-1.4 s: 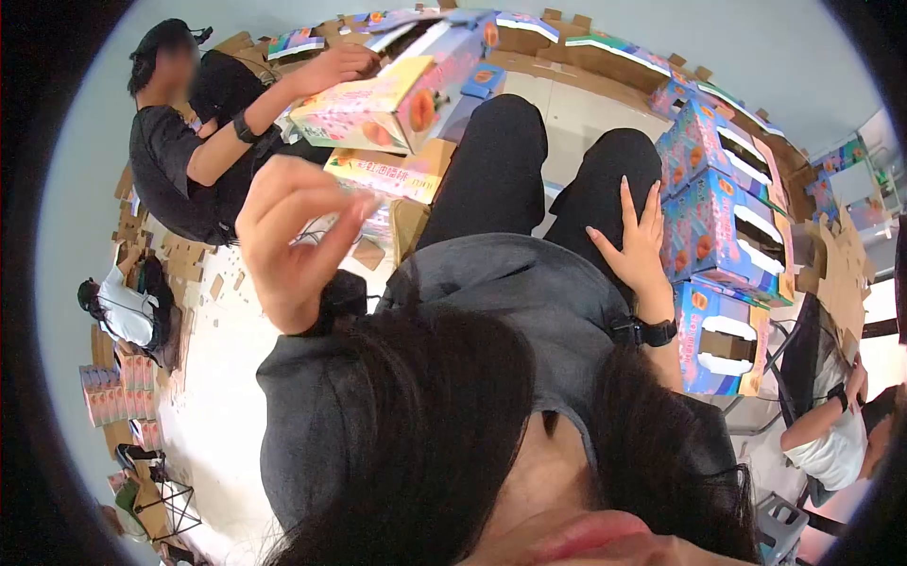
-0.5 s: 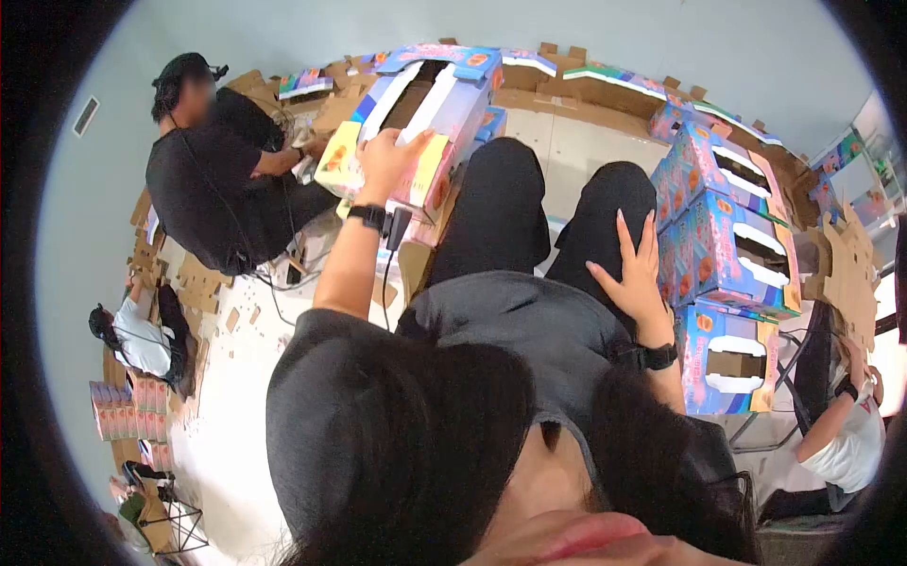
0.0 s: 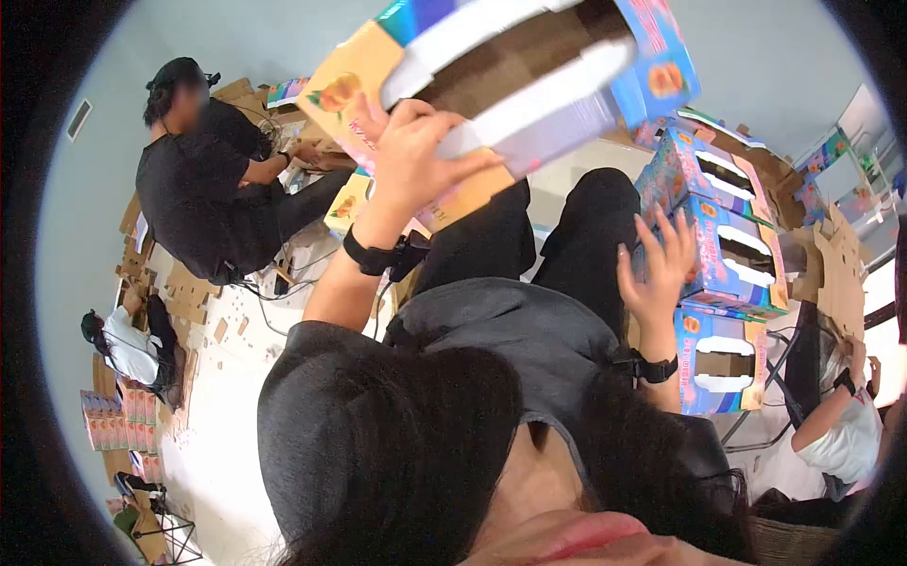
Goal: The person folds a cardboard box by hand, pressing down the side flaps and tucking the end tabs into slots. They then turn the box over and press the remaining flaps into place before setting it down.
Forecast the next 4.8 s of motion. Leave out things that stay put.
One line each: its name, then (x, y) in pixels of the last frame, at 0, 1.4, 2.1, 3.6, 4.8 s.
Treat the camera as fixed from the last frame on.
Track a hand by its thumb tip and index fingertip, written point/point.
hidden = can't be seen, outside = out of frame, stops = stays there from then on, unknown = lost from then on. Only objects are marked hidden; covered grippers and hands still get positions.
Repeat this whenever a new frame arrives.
colorful peach-print cardboard box: (503, 85) (571, 137) (536, 84) (534, 103) (572, 124)
left hand: (491, 157)/(460, 120) (367, 167)/(349, 148) (536, 252)/(483, 144) (553, 223)/(515, 179) (537, 221)/(496, 167)
right hand: (629, 249)/(638, 220) (606, 164)/(633, 181) (640, 106)/(628, 148) (581, 143)/(592, 170) (568, 183)/(581, 199)

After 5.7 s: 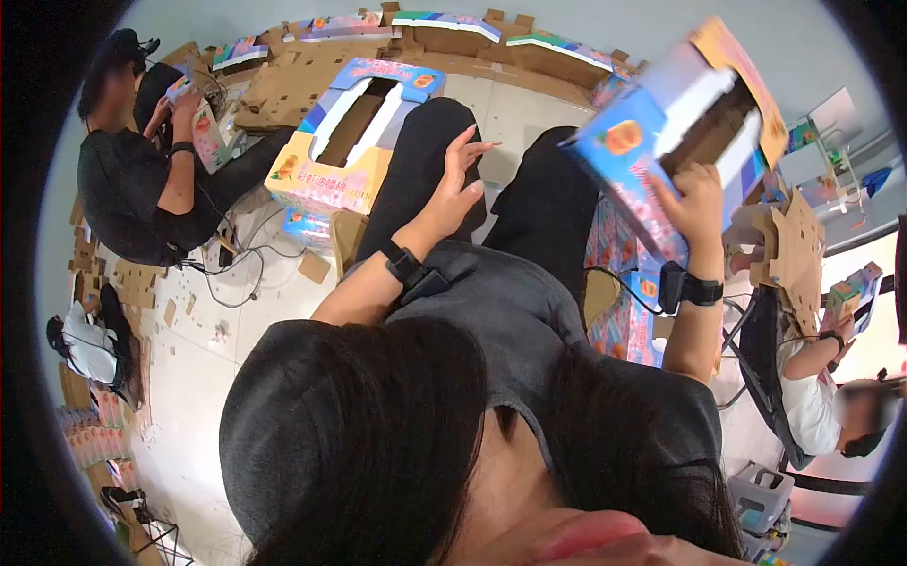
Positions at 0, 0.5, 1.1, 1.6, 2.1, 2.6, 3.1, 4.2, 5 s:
colorful peach-print cardboard box: (683, 141) (692, 247) (692, 234) (692, 229) stops
colorful peach-print cardboard box: (354, 134) (354, 134) (354, 134) (354, 134) (354, 134) (354, 134) (352, 132) (359, 26) (538, 126)
left hand: (484, 185)/(474, 128) (509, 208)/(501, 145) (517, 219)/(511, 156) unknown
right hand: (648, 179)/(679, 197) (689, 230)/(693, 255) (657, 244)/(694, 240) (647, 235)/(680, 230) (644, 236)/(678, 229) (647, 237)/(677, 227) (648, 245)/(678, 231) (644, 225)/(650, 233) (614, 177)/(630, 180)

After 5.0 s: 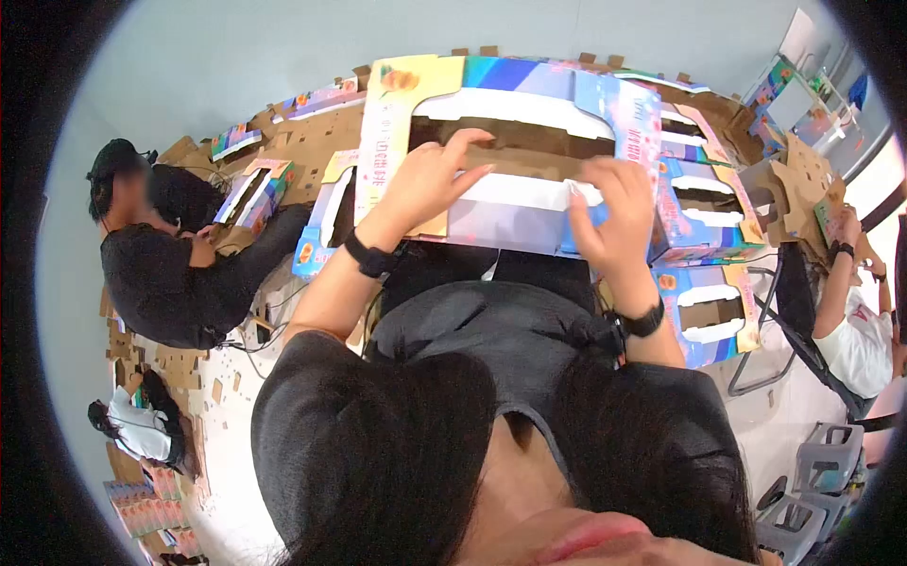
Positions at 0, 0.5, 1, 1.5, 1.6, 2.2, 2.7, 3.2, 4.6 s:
colorful peach-print cardboard box: (513, 156) (509, 169) (487, 196) (514, 183) (518, 182) (561, 161) (531, 179) (529, 178) (525, 138)
left hand: (493, 174)/(485, 139) (494, 234)/(468, 215) (484, 274)/(471, 242) (466, 297)/(452, 265) (458, 281)/(443, 268) (469, 273)/(463, 231) (482, 327)/(485, 279) (471, 303)/(473, 259) (510, 285)/(491, 209)
right hand: (570, 190)/(587, 187) (534, 246)/(544, 209) (608, 191)/(646, 154) (655, 196)/(687, 171) (677, 190)/(701, 170) (727, 234)/(732, 215) (676, 250)/(726, 194) (677, 244)/(749, 193) (614, 199)/(587, 186)

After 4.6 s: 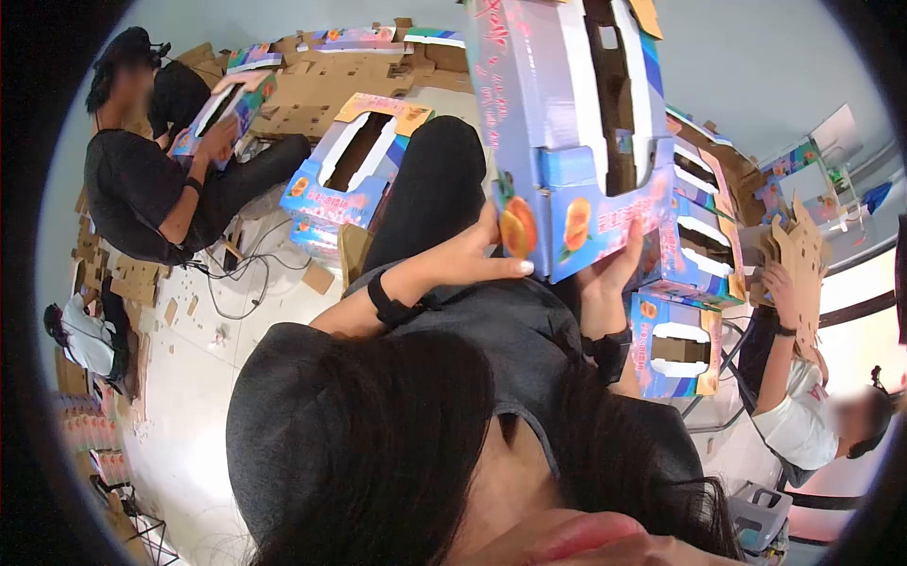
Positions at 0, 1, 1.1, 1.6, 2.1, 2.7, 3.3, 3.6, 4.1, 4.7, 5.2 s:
colorful peach-print cardboard box: (574, 134) (539, 112) (549, 129) (597, 170) (723, 256) (688, 247) (692, 250) (706, 249) stops
colorful peach-print cardboard box: (224, 116) (224, 116) (224, 116) (224, 116) (224, 116) (224, 116) (224, 116) (224, 116) (224, 116) (343, 135) (341, 139)
left hand: (525, 272)/(519, 191) (459, 229)/(473, 189) (459, 237)/(469, 189) (465, 223)/(477, 196) (428, 184)/(455, 202) (435, 189)/(455, 202) (431, 190)/(448, 214) (429, 191)/(448, 210) (340, 123)/(334, 112) (359, 141)/(327, 131) (347, 136)/(328, 155)
right hand: (636, 218)/(613, 199) (620, 248)/(697, 215) (578, 276)/(627, 204) (549, 264)/(590, 248) (705, 254)/(710, 276) (674, 245)/(689, 244) (649, 264)/(688, 258) (649, 266)/(686, 259) (649, 275)/(682, 264) (635, 261)/(636, 270) (625, 270)/(631, 280)

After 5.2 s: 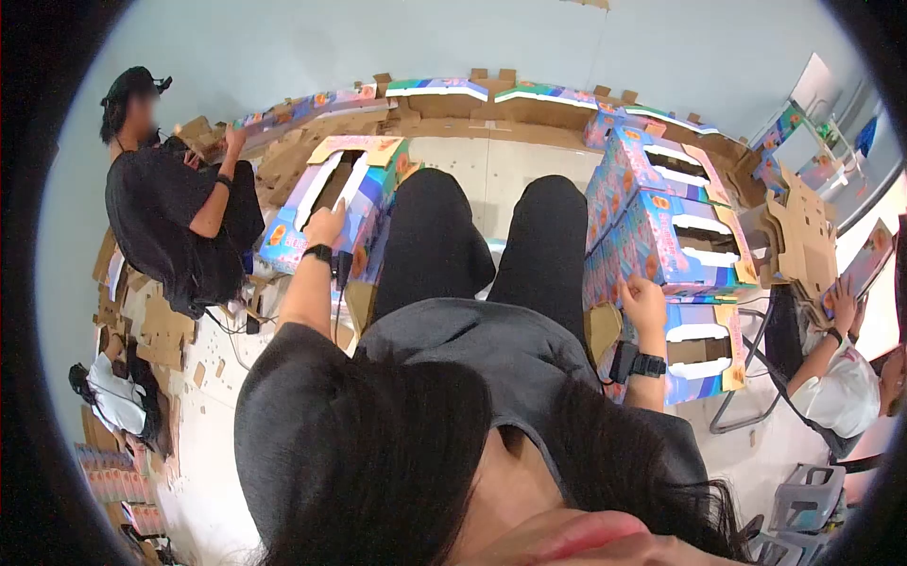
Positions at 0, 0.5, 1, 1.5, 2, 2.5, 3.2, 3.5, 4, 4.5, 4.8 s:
colorful peach-print cardboard box: (336, 202) (362, 92) (498, 150) (505, 176) (510, 202) (491, 203) (505, 204) (509, 195) (526, 194) (519, 202) (519, 212)
left hand: (342, 199)/(329, 218) (347, 127)/(323, 140) (468, 188)/(436, 175) (468, 211)/(442, 200) (466, 269)/(438, 249) (462, 285)/(438, 264) (442, 335)/(429, 328) (386, 300)/(311, 185) (416, 260)/(367, 183) (415, 259)/(369, 208) (392, 243)/(368, 204)
right hand: (622, 281)/(631, 290) (639, 253)/(643, 250) (584, 208)/(611, 156) (533, 239)/(544, 207) (710, 232)/(741, 163) (541, 160)/(579, 139) (644, 199)/(666, 171) (681, 188)/(676, 168) (608, 196)/(611, 178) (432, 268)/(458, 232) (441, 266)/(459, 239)

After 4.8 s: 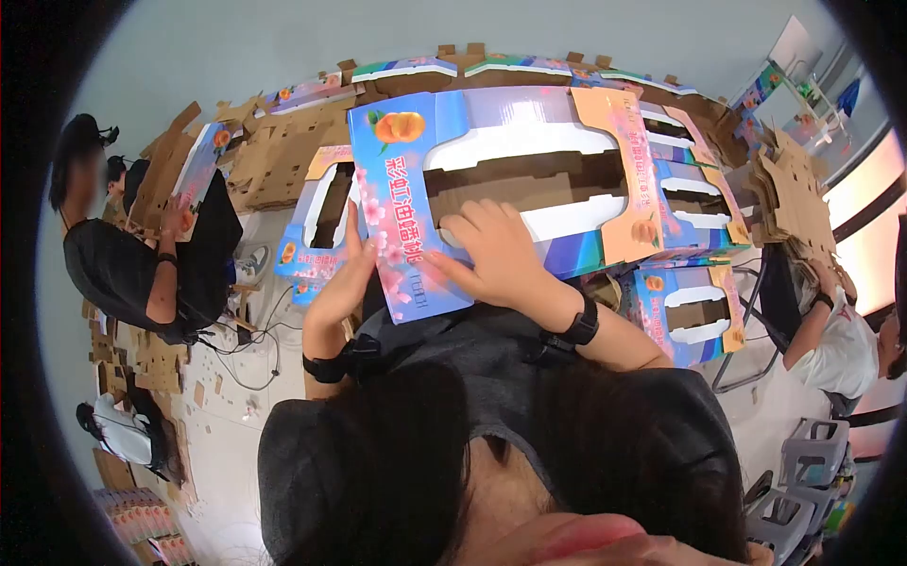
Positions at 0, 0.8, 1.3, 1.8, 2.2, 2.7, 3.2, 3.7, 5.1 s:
colorful peach-print cardboard box: (507, 191) (529, 160) (578, 145) (587, 135) (584, 140) (577, 141) (587, 147) (653, 164) (678, 210)
left hand: (375, 240)/(345, 201) (425, 260)/(400, 203) (485, 282)/(480, 228) (491, 287)/(488, 248) (494, 291)/(495, 253) (498, 278)/(491, 237) (495, 287)/(495, 253) (476, 259)/(502, 250) (309, 219)/(322, 231)
right hand: (432, 261)/(448, 229) (503, 277)/(506, 236) (562, 244)/(577, 219) (508, 271)/(541, 244) (501, 265)/(521, 253) (509, 264)/(529, 234) (506, 276)/(534, 253) (604, 242)/(632, 227) (644, 242)/(670, 225)

